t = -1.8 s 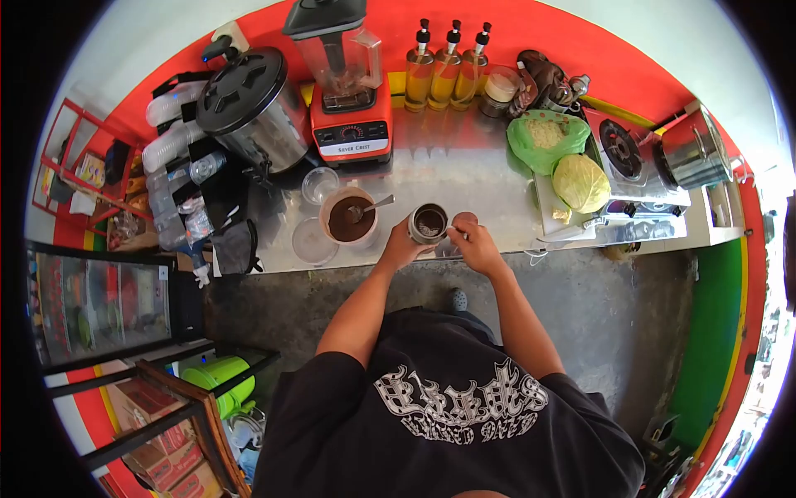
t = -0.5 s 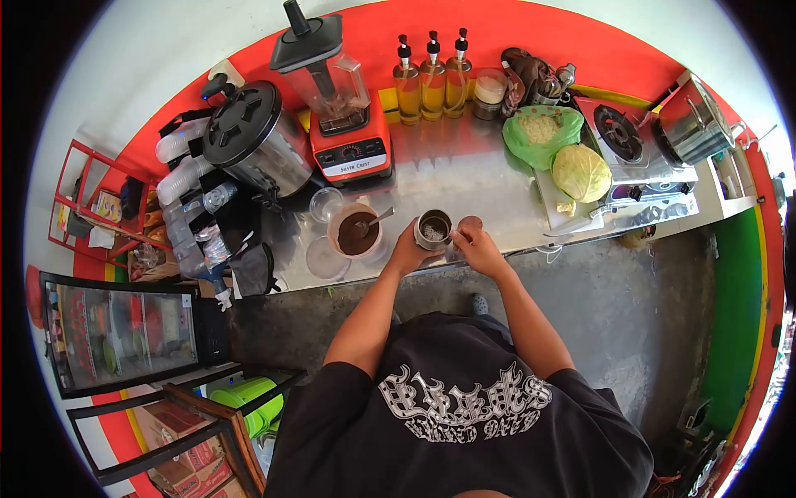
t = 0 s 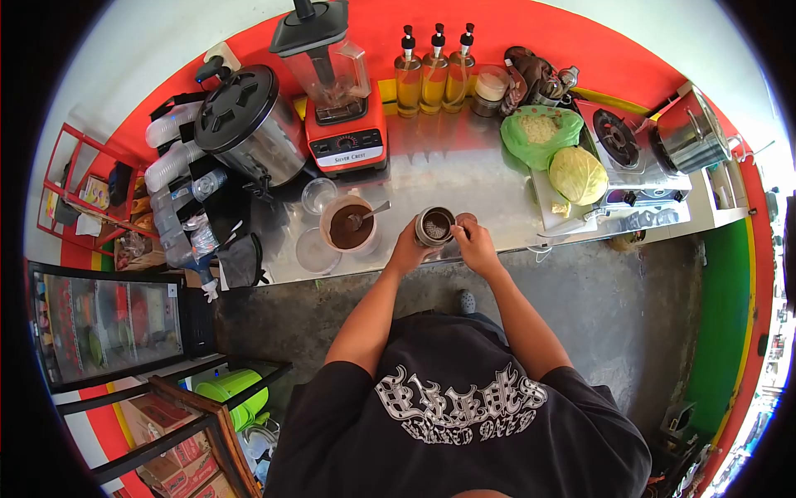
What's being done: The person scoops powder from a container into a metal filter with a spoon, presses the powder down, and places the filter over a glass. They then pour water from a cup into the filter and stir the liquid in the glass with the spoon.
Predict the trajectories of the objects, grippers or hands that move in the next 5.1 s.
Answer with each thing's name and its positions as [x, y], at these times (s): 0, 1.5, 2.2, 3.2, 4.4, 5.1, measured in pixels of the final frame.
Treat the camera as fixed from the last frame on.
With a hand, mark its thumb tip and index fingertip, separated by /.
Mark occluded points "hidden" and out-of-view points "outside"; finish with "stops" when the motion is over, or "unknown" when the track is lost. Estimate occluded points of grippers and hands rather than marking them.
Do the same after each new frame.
right hand: [452, 222]/[461, 233] [461, 220]/[462, 239] [445, 234]/[455, 242] [450, 242]/[455, 258] [442, 241]/[453, 253] [442, 233]/[452, 246]

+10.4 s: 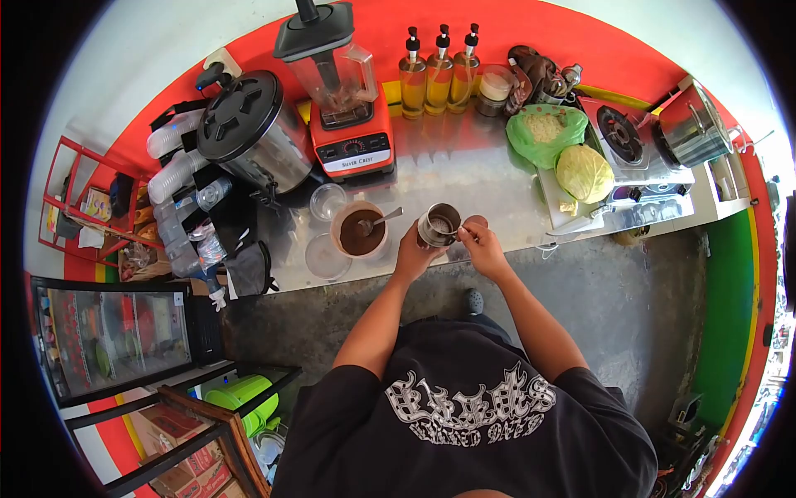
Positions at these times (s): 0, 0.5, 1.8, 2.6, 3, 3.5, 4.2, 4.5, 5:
metal coffee filter cup: [439, 224] [435, 228] [505, 217] [529, 215] [524, 218] [519, 219] [452, 225] [349, 260] [316, 266]
small glass of coffee: [425, 242] hidden [435, 226] stops
round metal filter press disc: [476, 223] [476, 223] [476, 223] [498, 223] [524, 216] [521, 219] [452, 225] [349, 262] [317, 267]
left hand: [447, 245]/[434, 217] [447, 245]/[435, 218] [482, 251]/[478, 247] [493, 223]/[488, 220] [520, 213]/[510, 212] [515, 215]/[503, 212] [417, 231]/[412, 198] [311, 279]/[293, 252] [316, 289]/[298, 261]
right hand: [457, 231]/[458, 231] [453, 234]/[458, 230] [518, 223]/[516, 224] [540, 222]/[539, 221] [536, 225]/[534, 225] [533, 229]/[532, 227] [479, 223]/[478, 230] [373, 264]/[378, 265] [331, 274]/[335, 278]

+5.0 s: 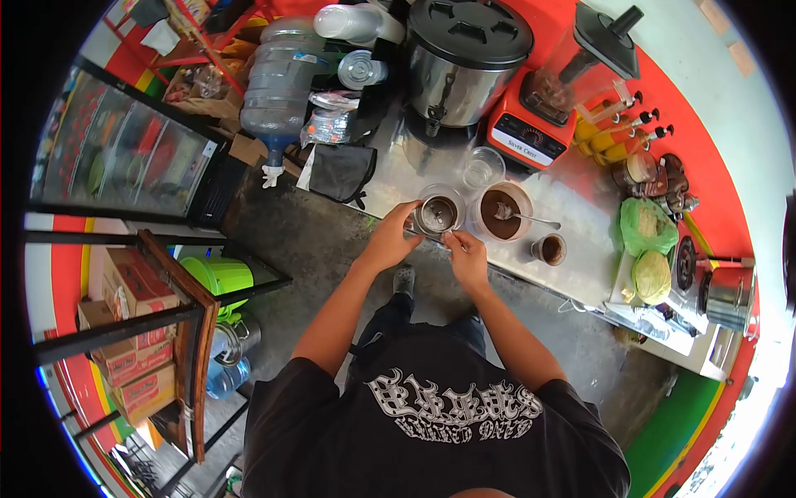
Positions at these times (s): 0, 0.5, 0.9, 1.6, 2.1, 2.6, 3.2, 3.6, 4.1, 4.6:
clear plastic cup: [483, 169] [483, 169] [483, 169] [491, 169] [501, 152] [607, 188] [633, 253] [595, 255] [583, 257] [578, 257]
left hand: [423, 237]/[421, 199] [429, 218]/[431, 187] [456, 188]/[455, 156] [484, 188]/[512, 147] [499, 170]/[520, 124] [596, 210]/[636, 153] [629, 273]/[651, 228] [571, 272]/[581, 227] [541, 275]/[542, 235] [539, 278]/[538, 238]
right hand: [446, 232]/[443, 237] [447, 226]/[454, 224] [450, 247]/[471, 229] [551, 253]/[561, 237] [609, 267]/[610, 257] [627, 253]/[632, 236] [612, 259]/[634, 227] [580, 261]/[599, 233] [573, 264]/[588, 236] [571, 264]/[583, 235]

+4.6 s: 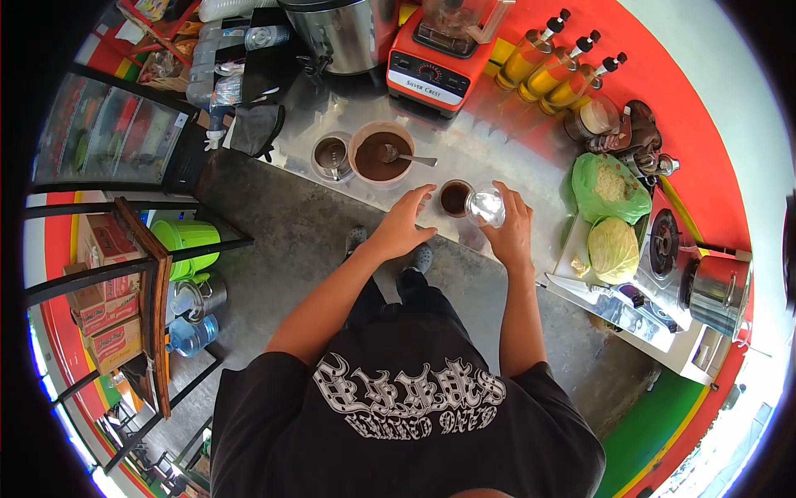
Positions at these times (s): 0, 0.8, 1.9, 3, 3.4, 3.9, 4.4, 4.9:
clear plastic cup: [485, 207] [490, 202] [487, 208] [504, 200] stops
metal spoon: [409, 158] [409, 158] [409, 158] [409, 158] [409, 158] [400, 155] [381, 174] [473, 197]
left hand: [434, 230]/[433, 183] [435, 225]/[438, 180] [441, 225]/[443, 177] [436, 203]/[437, 166] [394, 217]/[400, 185] [349, 197]/[360, 178] [355, 206]/[375, 185] [392, 224]/[415, 190]
right hand: [480, 217]/[494, 181] [488, 211]/[501, 174] [487, 217]/[497, 182] [483, 207]/[517, 181] [515, 227]/[535, 208] [418, 154]/[425, 152] [398, 175]/[398, 172] [509, 229]/[496, 216]

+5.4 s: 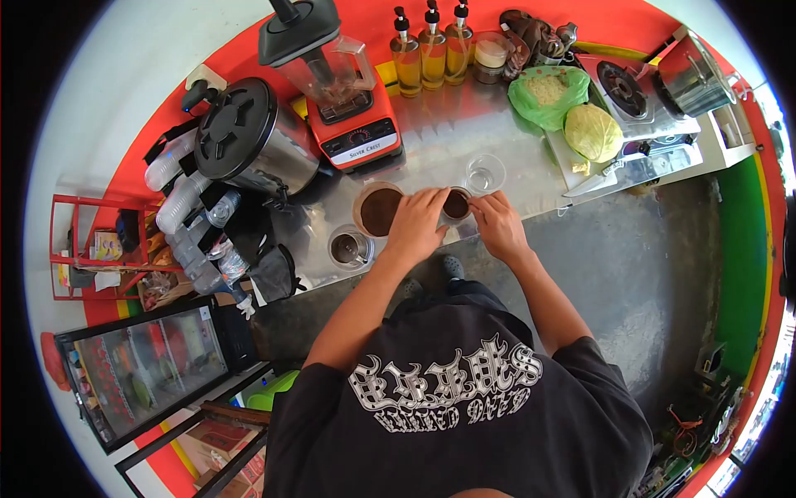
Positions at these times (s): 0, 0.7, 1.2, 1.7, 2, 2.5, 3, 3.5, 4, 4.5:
metal spoon: [470, 202] [474, 200] [464, 216] [465, 204] [473, 207] [473, 197] [465, 216] [464, 211] [469, 205] [474, 201]
right hand: [472, 207]/[472, 201] [484, 199]/[481, 195] [477, 223]/[469, 214] [477, 213]/[471, 205] [481, 204]/[478, 202] [484, 198]/[481, 193] [482, 221]/[471, 216] [474, 210]/[470, 206] [477, 205]/[473, 201] [484, 198]/[481, 195]

